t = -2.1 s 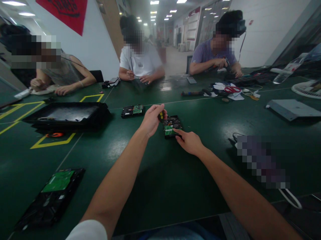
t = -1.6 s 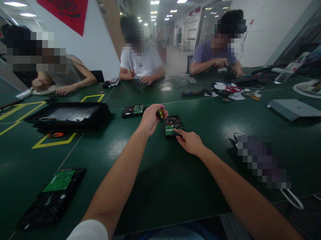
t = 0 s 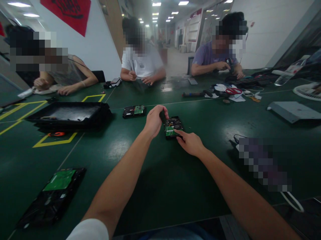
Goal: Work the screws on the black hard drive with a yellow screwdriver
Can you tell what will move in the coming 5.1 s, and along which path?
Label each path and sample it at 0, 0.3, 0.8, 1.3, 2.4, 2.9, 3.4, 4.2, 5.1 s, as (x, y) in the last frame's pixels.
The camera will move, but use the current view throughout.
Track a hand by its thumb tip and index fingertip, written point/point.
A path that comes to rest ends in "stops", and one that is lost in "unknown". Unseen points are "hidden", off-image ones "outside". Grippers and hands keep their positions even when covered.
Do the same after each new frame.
left hand: (163, 106)/(166, 110) (169, 106)/(171, 112) (168, 107)/(167, 109) (168, 108)/(171, 110) (166, 106)/(166, 110) (166, 107)/(168, 109) (170, 108)/(172, 111) (165, 108)/(167, 109) (168, 107)/(167, 110)

